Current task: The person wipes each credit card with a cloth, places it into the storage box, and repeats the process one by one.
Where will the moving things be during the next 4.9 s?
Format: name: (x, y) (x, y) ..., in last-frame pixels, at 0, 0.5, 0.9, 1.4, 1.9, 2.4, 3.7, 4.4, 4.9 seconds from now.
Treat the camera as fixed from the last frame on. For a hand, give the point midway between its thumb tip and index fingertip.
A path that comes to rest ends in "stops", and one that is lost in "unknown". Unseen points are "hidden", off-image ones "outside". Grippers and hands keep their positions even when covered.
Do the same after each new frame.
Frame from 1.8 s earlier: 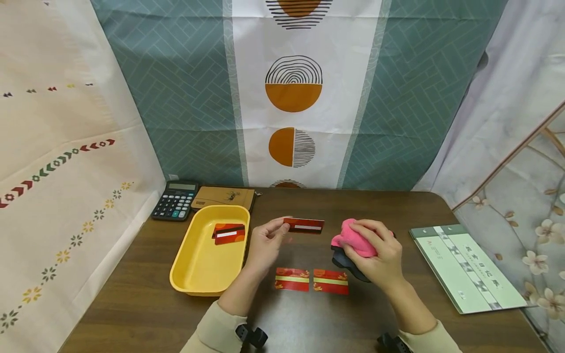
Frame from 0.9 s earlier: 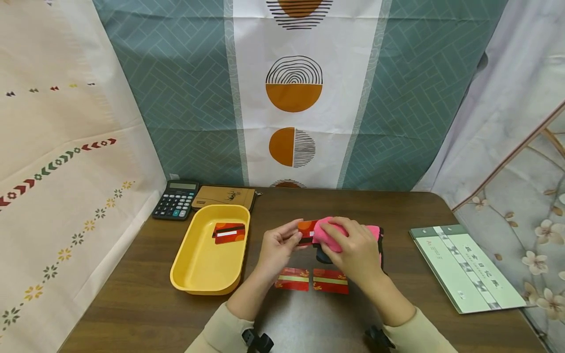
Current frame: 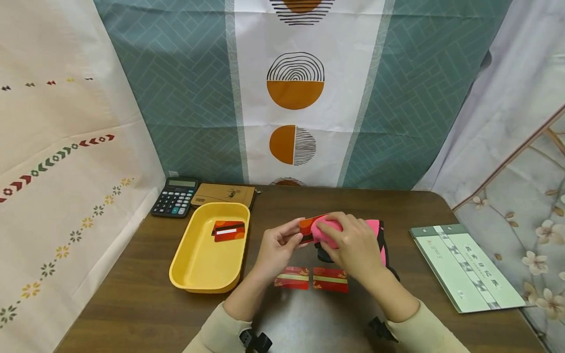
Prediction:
pink and dark grey cloth: (333, 235) (348, 225) (334, 226) (339, 230) (329, 241) (355, 229) (357, 229) (359, 231) (364, 230)
red credit card: (310, 228) (316, 230) (314, 233) (315, 227) (318, 223) (286, 217) (230, 226) stops
left hand: (302, 228) (303, 229) (314, 234) (303, 227) (302, 227) (269, 217) (214, 224) (216, 217) (246, 222)
right hand: (315, 236) (334, 220) (319, 222) (328, 225) (315, 239) (345, 221) (351, 219) (353, 222) (358, 221)

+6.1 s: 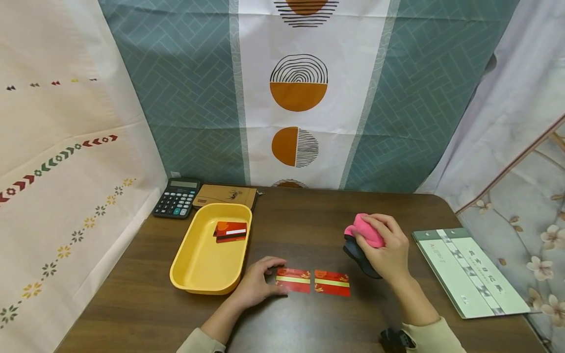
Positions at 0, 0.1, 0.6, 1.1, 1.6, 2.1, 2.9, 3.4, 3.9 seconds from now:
pink and dark grey cloth: (365, 236) (364, 236) (362, 237) (359, 239) (359, 239) (358, 238) (345, 232) (332, 227) (333, 231)
red credit card: (293, 280) (293, 280) (292, 280) (290, 272) (292, 276) (298, 269) (313, 234) (312, 228) (310, 227)
left hand: (286, 278) (285, 278) (283, 272) (285, 275) (286, 273) (288, 262) (301, 230) (312, 232) (309, 227)
right hand: (357, 226) (357, 226) (354, 227) (351, 230) (351, 230) (350, 229) (334, 221) (319, 222) (319, 227)

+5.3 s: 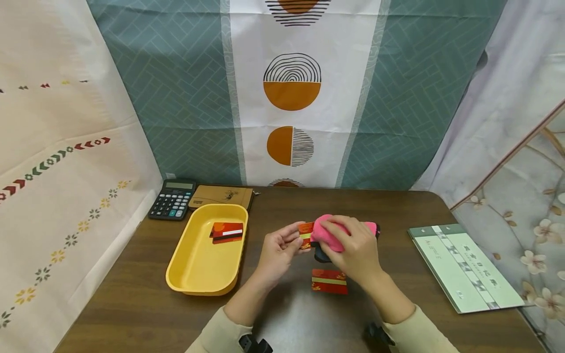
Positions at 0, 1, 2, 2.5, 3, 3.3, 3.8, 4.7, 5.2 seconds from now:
pink and dark grey cloth: (333, 234) (332, 244) (358, 240) (357, 240) (347, 239) (334, 242) (327, 240) (335, 239) (329, 236)
left hand: (303, 232) (300, 231) (289, 233) (284, 233) (287, 229) (293, 232) (302, 236) (297, 233) (301, 234)
right hand: (319, 230) (318, 243) (348, 230) (346, 231) (335, 231) (321, 238) (309, 240) (318, 234) (317, 230)

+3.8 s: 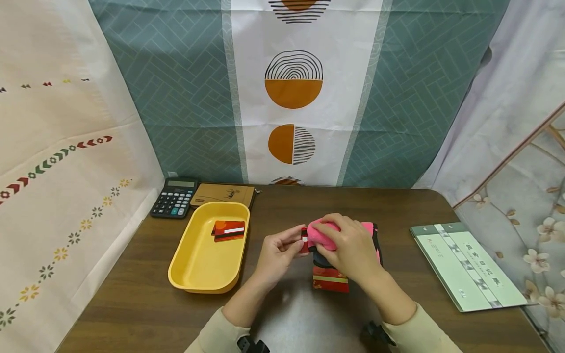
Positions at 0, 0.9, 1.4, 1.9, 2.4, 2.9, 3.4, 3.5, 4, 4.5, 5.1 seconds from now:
pink and dark grey cloth: (328, 238) (336, 237) (330, 234) (332, 230) (338, 234) (348, 229) (344, 228) (346, 228) (348, 230) (355, 229) (357, 227)
red credit card: (305, 240) (308, 232) (306, 237) (309, 238) (310, 229) (315, 232) (317, 238) (317, 237) (314, 234) (299, 227) (253, 203)
left hand: (303, 235) (298, 232) (302, 233) (306, 235) (299, 229) (300, 231) (305, 235) (303, 233) (297, 232) (277, 224) (228, 207)
right hand: (310, 238) (320, 233) (318, 229) (321, 223) (322, 228) (338, 220) (330, 220) (330, 220) (336, 222) (349, 218) (351, 217)

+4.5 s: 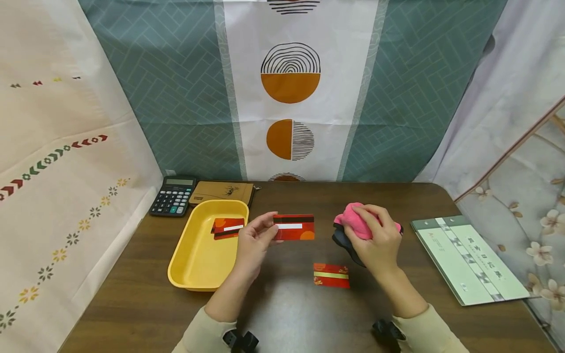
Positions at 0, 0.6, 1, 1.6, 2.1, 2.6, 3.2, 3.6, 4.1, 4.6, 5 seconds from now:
red credit card: (294, 227) (246, 204) (219, 203) (225, 224) (227, 228) (222, 232) stops
left hand: (276, 221) (226, 205) (202, 203) (207, 220) (211, 222) (213, 211) (251, 214) (284, 237) (302, 255) (315, 262) (321, 273)

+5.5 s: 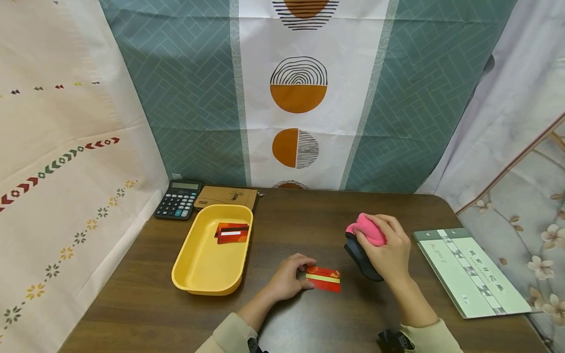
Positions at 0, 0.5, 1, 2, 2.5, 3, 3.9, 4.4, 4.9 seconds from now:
pink and dark grey cloth: (366, 235) (364, 237) (362, 237) (361, 238) (356, 235) (344, 235) (336, 231) (338, 230) (344, 232)
red credit card: (323, 278) (315, 274) (310, 274) (304, 253) (307, 233) (315, 233) (315, 240) (313, 230) (315, 231)
left hand: (313, 276) (305, 271) (301, 276) (290, 250) (291, 230) (301, 230) (312, 236) (306, 230) (300, 232)
right hand: (359, 224) (357, 226) (355, 227) (354, 228) (348, 225) (332, 227) (325, 226) (323, 227) (333, 226)

